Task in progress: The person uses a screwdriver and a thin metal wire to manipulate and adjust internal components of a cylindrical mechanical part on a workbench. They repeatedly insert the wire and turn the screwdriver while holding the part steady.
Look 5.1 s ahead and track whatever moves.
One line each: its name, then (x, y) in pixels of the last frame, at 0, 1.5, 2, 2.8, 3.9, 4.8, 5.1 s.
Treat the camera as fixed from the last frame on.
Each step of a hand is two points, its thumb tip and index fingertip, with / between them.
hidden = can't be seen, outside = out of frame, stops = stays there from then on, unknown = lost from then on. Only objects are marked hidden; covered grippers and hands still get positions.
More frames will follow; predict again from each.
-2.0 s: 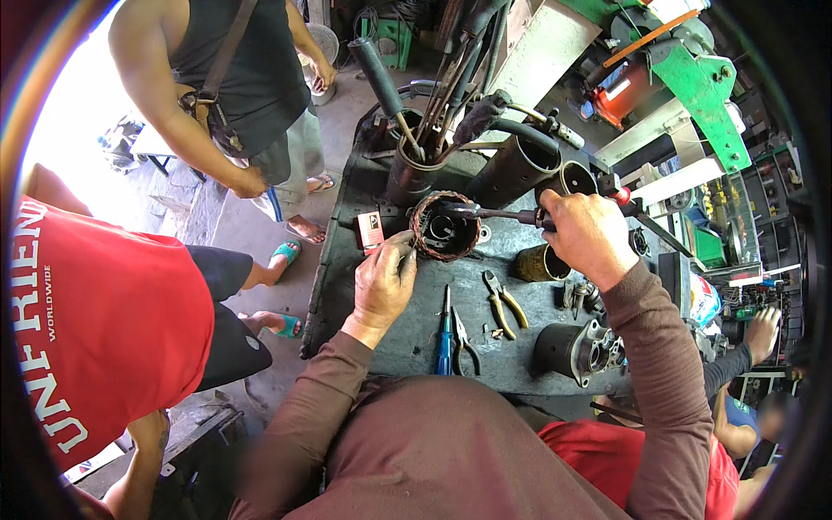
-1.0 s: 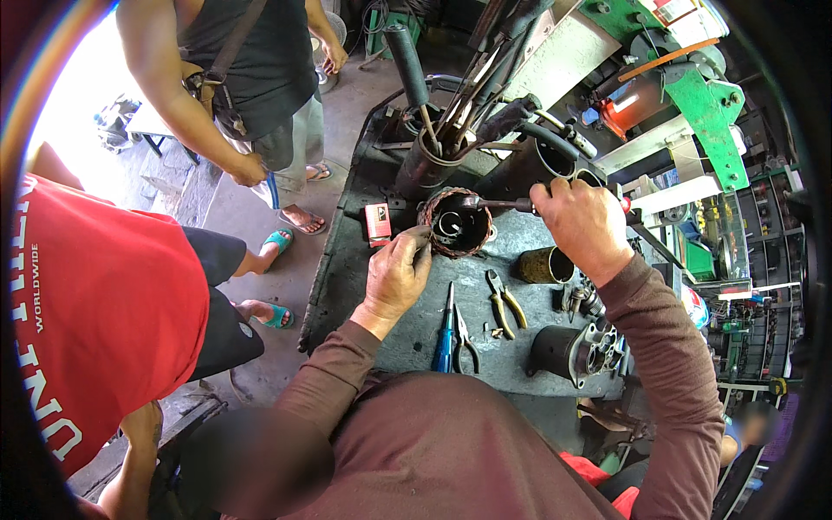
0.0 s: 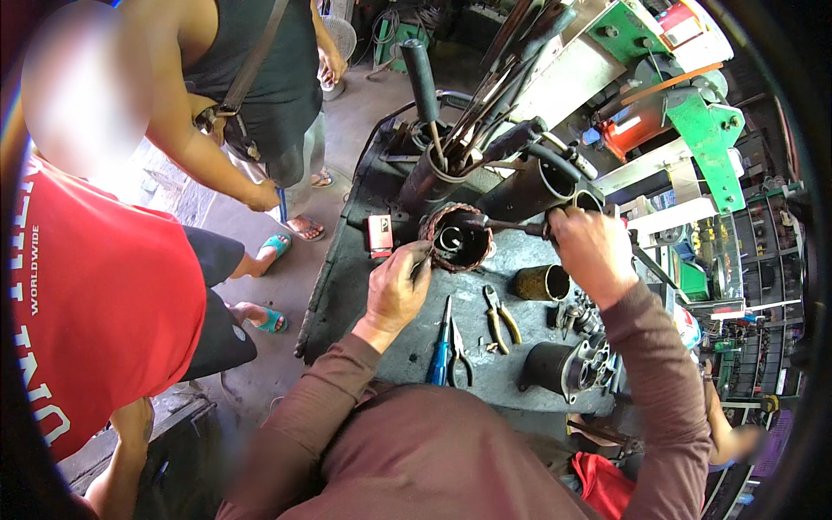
soldering iron with dark handle: (530, 229) (592, 242) (592, 242) (592, 242) (620, 251) (559, 233) (540, 220)
thin solder wire: (432, 252) (415, 278) (438, 297) (398, 262) (415, 248) (424, 255) (440, 250)
left hand: (428, 262)/(426, 249) (376, 294)/(387, 286) (406, 309)/(417, 302) (375, 279)/(364, 278) (399, 259)/(393, 255) (423, 265)/(418, 261) (445, 263)/(439, 263)
right hand: (566, 233)/(567, 232) (600, 302)/(580, 293) (461, 273)/(450, 288) (519, 333)/(504, 331) (607, 291)/(610, 296) (599, 262)/(616, 244) (574, 231)/(582, 216)

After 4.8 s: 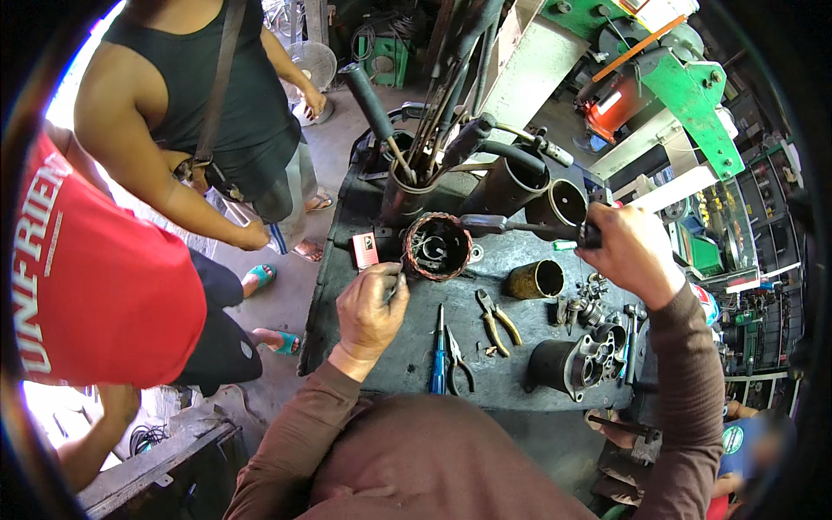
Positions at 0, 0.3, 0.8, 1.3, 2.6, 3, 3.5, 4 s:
soldering iron with dark handle: (536, 229) (513, 218) (514, 222) (540, 232) (529, 234) (532, 234) (614, 243) (583, 227)
thin solder wire: (402, 269) (418, 262) (416, 264) (413, 275) (406, 281) (404, 260) (390, 269) (381, 296)
left hand: (403, 278)/(395, 276) (425, 274)/(417, 275) (416, 277)/(409, 279) (402, 282)/(394, 297) (396, 291)/(389, 278) (387, 292)/(381, 282) (369, 294)/(369, 288) (345, 315)/(349, 321)
right hand: (584, 252)/(600, 231) (553, 224)/(560, 206) (555, 223)/(558, 215) (581, 256)/(597, 235) (565, 251)/(580, 227) (569, 256)/(584, 230) (602, 288)/(602, 296) (570, 251)/(558, 260)

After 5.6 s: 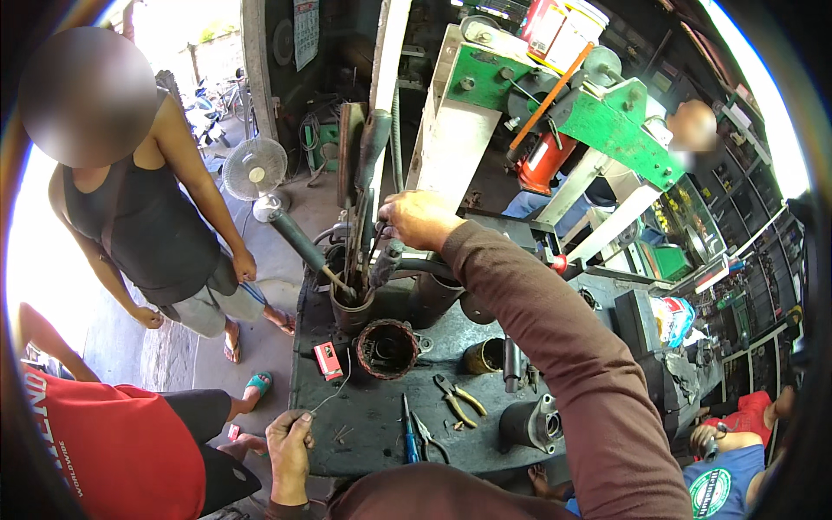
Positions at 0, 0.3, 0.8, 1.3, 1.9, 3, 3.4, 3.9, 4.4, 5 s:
thin solder wire: (337, 391) (342, 392) (316, 398) (360, 411) (355, 433) (393, 458) (388, 466) (385, 454) (394, 464) (373, 457)
left hand: (307, 416)/(312, 419) (313, 415)/(318, 417) (294, 417)/(299, 420) (325, 426)/(325, 425) (322, 446)/(321, 445) (366, 474)/(360, 476) (359, 489)/(358, 490) (362, 468)/(359, 465) (372, 471)/(368, 465) (343, 467)/(341, 468)
right hand: (393, 229)/(390, 222) (390, 230)/(391, 220) (563, 274)/(579, 249) (434, 481)/(439, 468) (433, 494)/(443, 486) (541, 440)/(573, 406) (482, 501)/(482, 470) (444, 463)/(442, 461) (427, 452)/(422, 462) (465, 480)/(461, 479)

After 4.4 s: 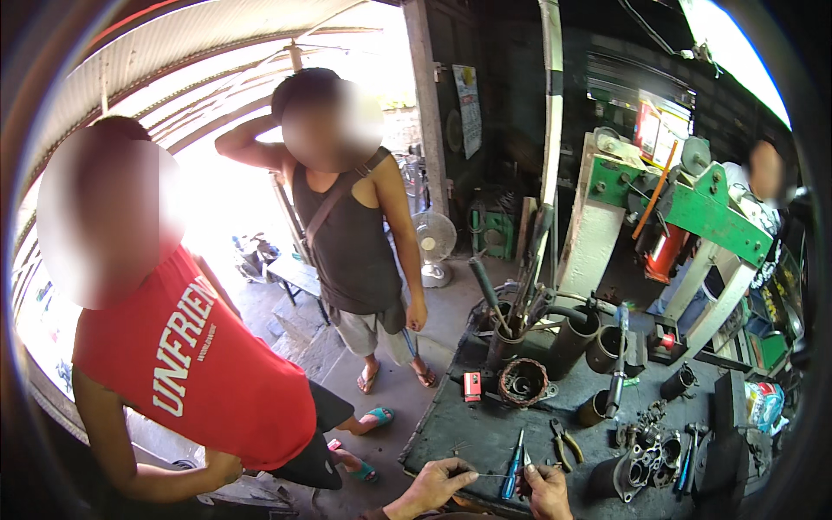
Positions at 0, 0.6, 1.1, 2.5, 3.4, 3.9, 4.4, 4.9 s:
thin solder wire: (494, 474) (479, 466) (481, 453) (466, 421) (459, 433) (465, 431) stops
left hand: (474, 474)/(471, 471) (451, 465)/(448, 466) (448, 454)/(445, 455) (435, 425)/(432, 428) (426, 439)/(421, 443) (434, 440)/(429, 443) (438, 440)/(434, 443) (438, 435)/(435, 436)
right hand: (527, 466)/(518, 476) outside outside (594, 327)/(596, 314) (539, 293)/(533, 285) (542, 291)/(538, 286) (548, 286)/(538, 284) (537, 296)/(533, 284)

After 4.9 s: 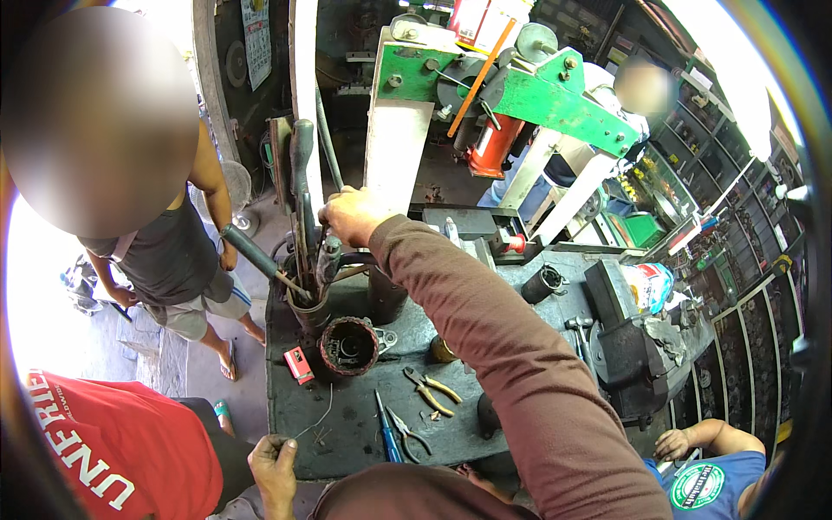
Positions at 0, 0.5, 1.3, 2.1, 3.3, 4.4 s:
soldering iron with dark handle: (452, 237) (452, 237) (503, 305) (412, 310) (405, 305) (405, 307)
thin solder wire: (318, 420) (314, 407) (328, 384) (331, 361) (333, 353) (335, 352)
left hand: (292, 443)/(290, 445) (287, 434)/(286, 438) (297, 398)/(297, 391) (323, 361)/(313, 353) (326, 357)/(322, 358) (329, 352)/(326, 355)
right hand: (332, 237)/(325, 222) (487, 264)/(486, 260) (509, 360)/(516, 350) (434, 325)/(435, 306) (423, 324)/(419, 303) (423, 321)/(422, 308)

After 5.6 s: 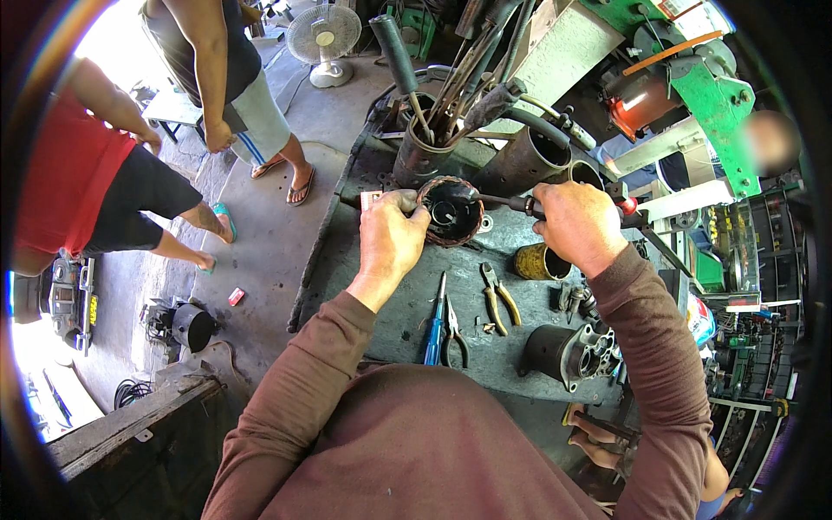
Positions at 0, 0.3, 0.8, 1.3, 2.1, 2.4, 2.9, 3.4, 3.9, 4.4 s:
soldering iron with dark handle: (514, 203) (514, 203) (514, 203) (515, 203) (515, 203) (517, 205) (518, 205) (536, 230) (621, 285) (598, 234)
thin solder wire: (430, 212) (431, 210) (431, 211) (431, 210) (430, 207) (430, 206) (427, 201) (388, 235) (334, 277) (344, 266)
left hand: (424, 209)/(416, 215) (421, 206)/(414, 203) (424, 207)/(418, 213) (424, 206)/(417, 205) (421, 203)/(414, 203) (422, 204)/(416, 205) (421, 204)/(413, 204) (367, 249)/(362, 239) (314, 294)/(311, 291) (315, 299)/(309, 271)

